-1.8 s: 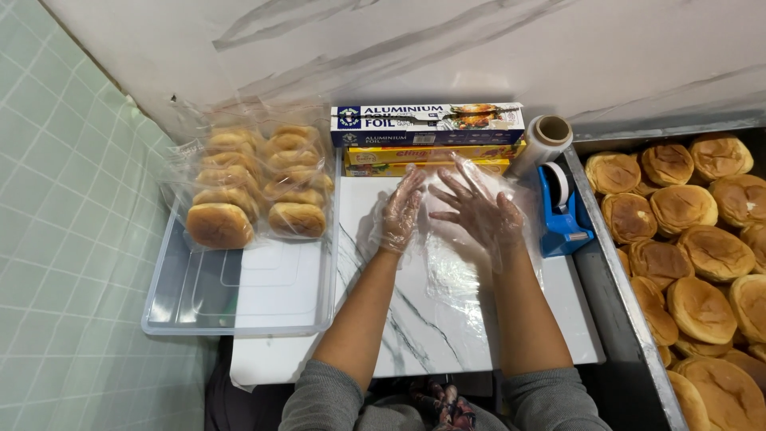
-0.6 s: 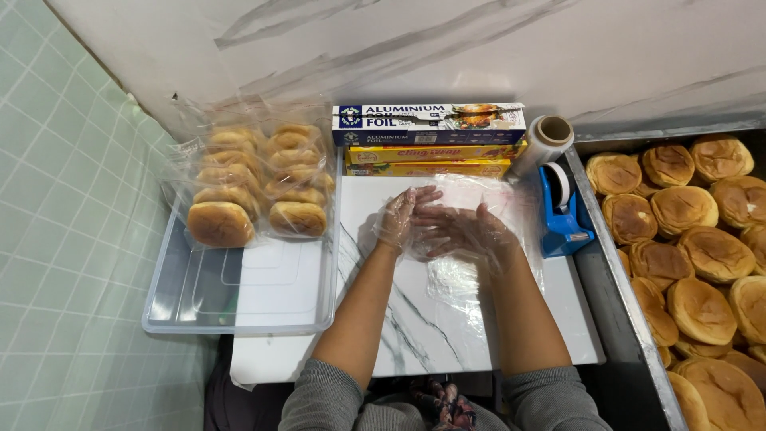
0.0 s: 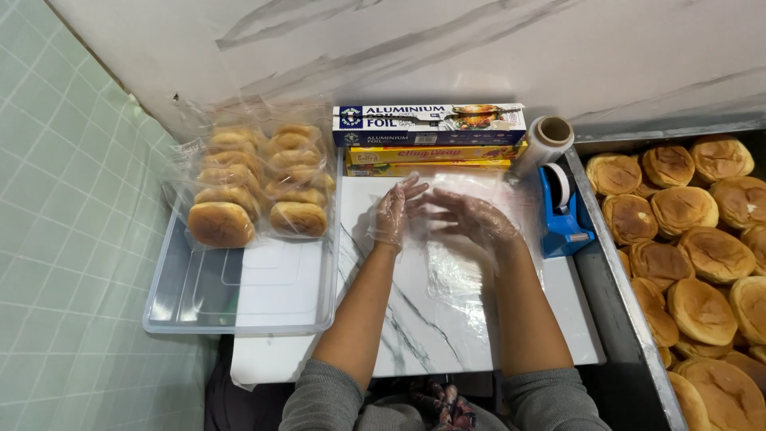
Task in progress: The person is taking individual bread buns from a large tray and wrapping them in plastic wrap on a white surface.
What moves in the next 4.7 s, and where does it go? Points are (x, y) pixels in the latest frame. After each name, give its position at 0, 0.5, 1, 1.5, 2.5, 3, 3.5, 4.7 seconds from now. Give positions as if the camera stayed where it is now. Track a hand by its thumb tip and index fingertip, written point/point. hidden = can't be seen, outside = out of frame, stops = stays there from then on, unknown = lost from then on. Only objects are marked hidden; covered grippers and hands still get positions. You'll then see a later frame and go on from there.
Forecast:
clear plastic bag: (440, 213) (422, 222) (423, 214) (424, 213) (423, 214) (424, 215) stops
left hand: (395, 181)/(414, 174) (379, 196)/(403, 172) (363, 187)/(387, 158) (386, 195)/(392, 160) (369, 182)/(388, 174) (379, 188)/(386, 182) (359, 193)/(372, 182) (358, 193)/(371, 185)
right hand: (465, 203)/(434, 185) (400, 226)/(391, 194) (406, 253)/(387, 210) (412, 235)/(396, 201) (401, 239)/(389, 203) (403, 248)/(398, 193) (409, 242)/(392, 204) (428, 223)/(404, 201)

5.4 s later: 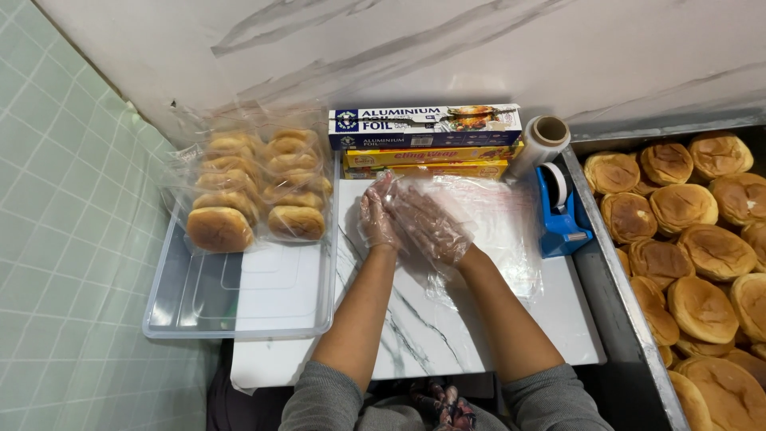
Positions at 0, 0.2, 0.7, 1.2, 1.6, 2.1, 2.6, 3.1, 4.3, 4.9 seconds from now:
round golden bread bun: (666, 163) (666, 163) (666, 163) (666, 163) (666, 163) (666, 163) (666, 163) (673, 153) (677, 152) (697, 142)
clear plastic bag: (420, 217) (424, 215) (418, 215) (400, 215) stops
left hand: (367, 189)/(382, 183) (370, 202)/(382, 198) (367, 191)/(379, 182) (356, 198)/(367, 187) (356, 198)/(366, 187) (357, 198)/(369, 188) (360, 197)/(369, 187) (360, 195)/(372, 186) (359, 196)/(369, 186) (355, 198)/(364, 187)
right hand: (408, 230)/(395, 202) (410, 225)/(406, 194) (416, 237)/(400, 206) (465, 238)/(448, 243) (560, 205)/(560, 167) (763, 130)/outside (652, 173)/(662, 168) (660, 167)/(678, 157) (648, 187)/(677, 173) (722, 148)/(705, 134)

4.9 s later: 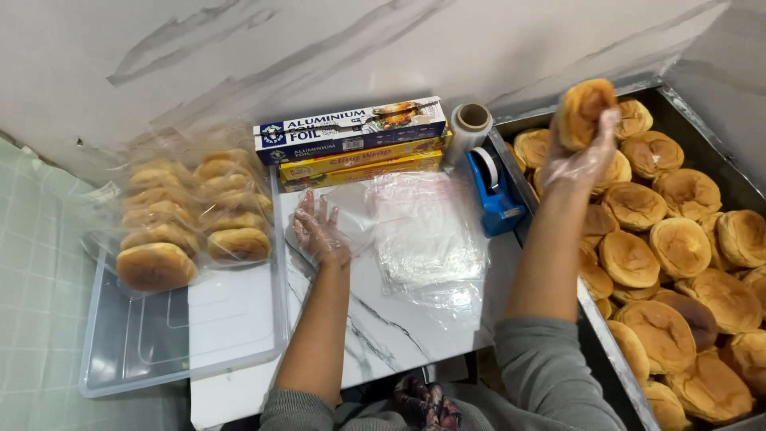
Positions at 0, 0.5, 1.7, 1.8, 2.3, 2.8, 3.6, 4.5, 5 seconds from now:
round golden bread bun: (585, 113) (435, 239) (395, 197) (395, 198) (390, 204) (382, 203) (382, 203) (381, 201) (373, 201)
clear plastic bag: (342, 223) (344, 220) (378, 201) (382, 201) stops
left hand: (295, 213)/(304, 201) (292, 221)/(299, 203) (334, 206)/(325, 190) (340, 212)/(329, 186) (379, 223)/(365, 190) (379, 219)/(357, 188) (383, 224)/(362, 193) (380, 226)/(360, 194) (381, 229)/(364, 200)
right hand: (613, 114)/(599, 102) (439, 235)/(414, 208) (401, 188)/(402, 169) (401, 187)/(400, 168) (408, 203)/(404, 178) (397, 207)/(400, 182) (401, 212)/(401, 196) (405, 211)/(401, 196) (397, 215)/(396, 199)

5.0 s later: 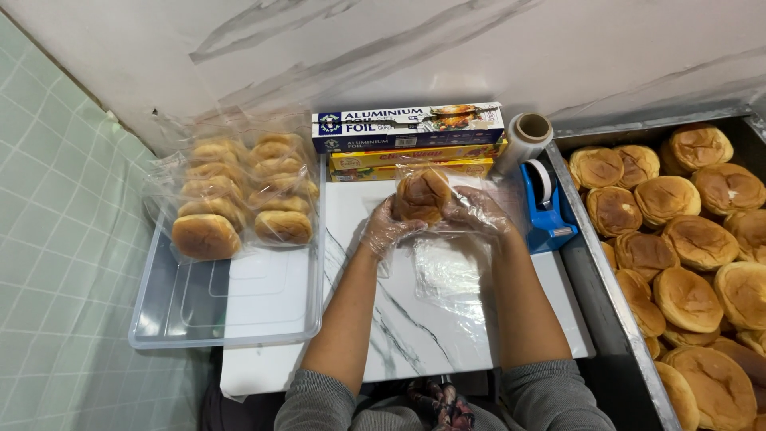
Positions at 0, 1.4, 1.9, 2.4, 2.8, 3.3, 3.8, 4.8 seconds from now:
round golden bread bun: (423, 196) (390, 183) (406, 192) (422, 203) (430, 211) (429, 213) stops
clear plastic bag: (431, 198) (405, 176) (416, 182) (426, 190) (430, 198) (429, 201) stops
left hand: (422, 226)/(408, 195) (405, 202)/(389, 184) (422, 205)/(402, 183) (395, 194)/(386, 180) (396, 190)/(399, 188) (386, 190)/(396, 199) (375, 191)/(387, 197) (377, 192)/(389, 199)
right hand: (441, 214)/(442, 198) (463, 188)/(449, 168) (444, 181)/(431, 175) (468, 172)/(455, 169) (464, 172)/(453, 171) (472, 178)/(461, 176) (467, 177)/(457, 184) (473, 175)/(462, 184)

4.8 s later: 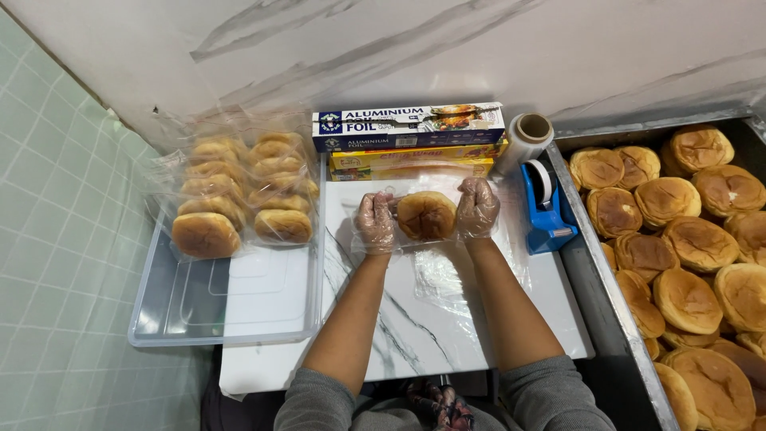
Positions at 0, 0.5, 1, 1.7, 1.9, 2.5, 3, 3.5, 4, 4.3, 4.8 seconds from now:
round golden bread bun: (425, 215) (421, 217) (417, 213) (404, 206) (410, 213) (418, 211) (415, 209) (419, 217) (273, 216) (266, 233) (285, 241)
clear plastic bag: (425, 205) (423, 206) (418, 203) (407, 198) (411, 202) (418, 199) (416, 196) (423, 200) (270, 189) (266, 213) (284, 224)
left hand: (378, 192)/(389, 199) (376, 192)/(389, 198) (373, 190)/(386, 197) (351, 192)/(365, 193) (362, 191)/(374, 194) (383, 187)/(388, 193) (378, 187)/(388, 190) (392, 192)/(402, 195) (214, 183)/(224, 190) (217, 203)/(227, 207) (249, 208)/(252, 211)
right hand: (473, 176)/(462, 184) (464, 179)/(456, 192) (460, 180)/(454, 184) (447, 214)/(443, 210) (439, 207)/(434, 192) (449, 187)/(449, 191) (446, 188)/(450, 193) (449, 193)/(445, 188) (444, 190)/(436, 186) stops

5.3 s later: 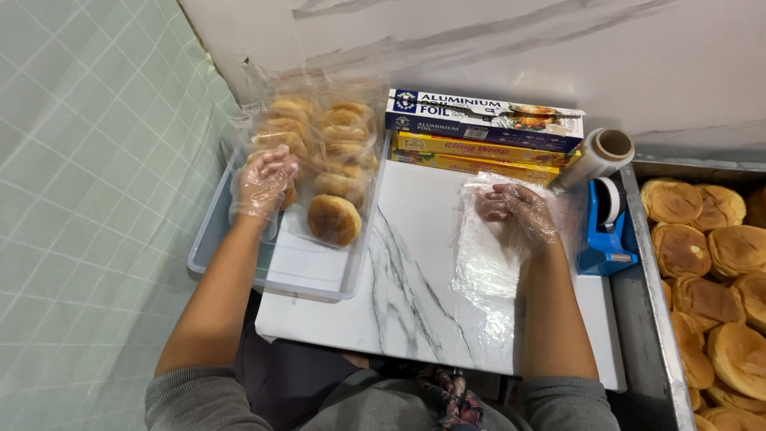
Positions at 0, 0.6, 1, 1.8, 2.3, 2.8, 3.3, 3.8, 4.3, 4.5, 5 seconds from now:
round golden bread bun: (334, 219) (335, 220) (273, 202) stops
clear plastic bag: (336, 207) (337, 207) (278, 187) (271, 193) (272, 188) (271, 183) (271, 190) stops
left hand: (296, 168)/(287, 155) (325, 232)/(313, 195) (269, 218)/(263, 186) (247, 214)/(225, 203) (283, 243)/(283, 231) (290, 242)/(286, 226) (278, 245)/(276, 241) (295, 238)/(296, 233) (464, 232)/(470, 219) (472, 222)/(478, 198) (475, 231)/(475, 201)
right hand: (499, 192)/(490, 186) (499, 193)/(491, 186) (499, 195)/(491, 187) (499, 196)/(491, 188) (498, 197)/(491, 188) (498, 197)/(491, 187) (497, 197)/(490, 188) (505, 193)/(513, 194) (526, 197)/(529, 191) (507, 223)/(509, 205) (507, 222)/(504, 214)

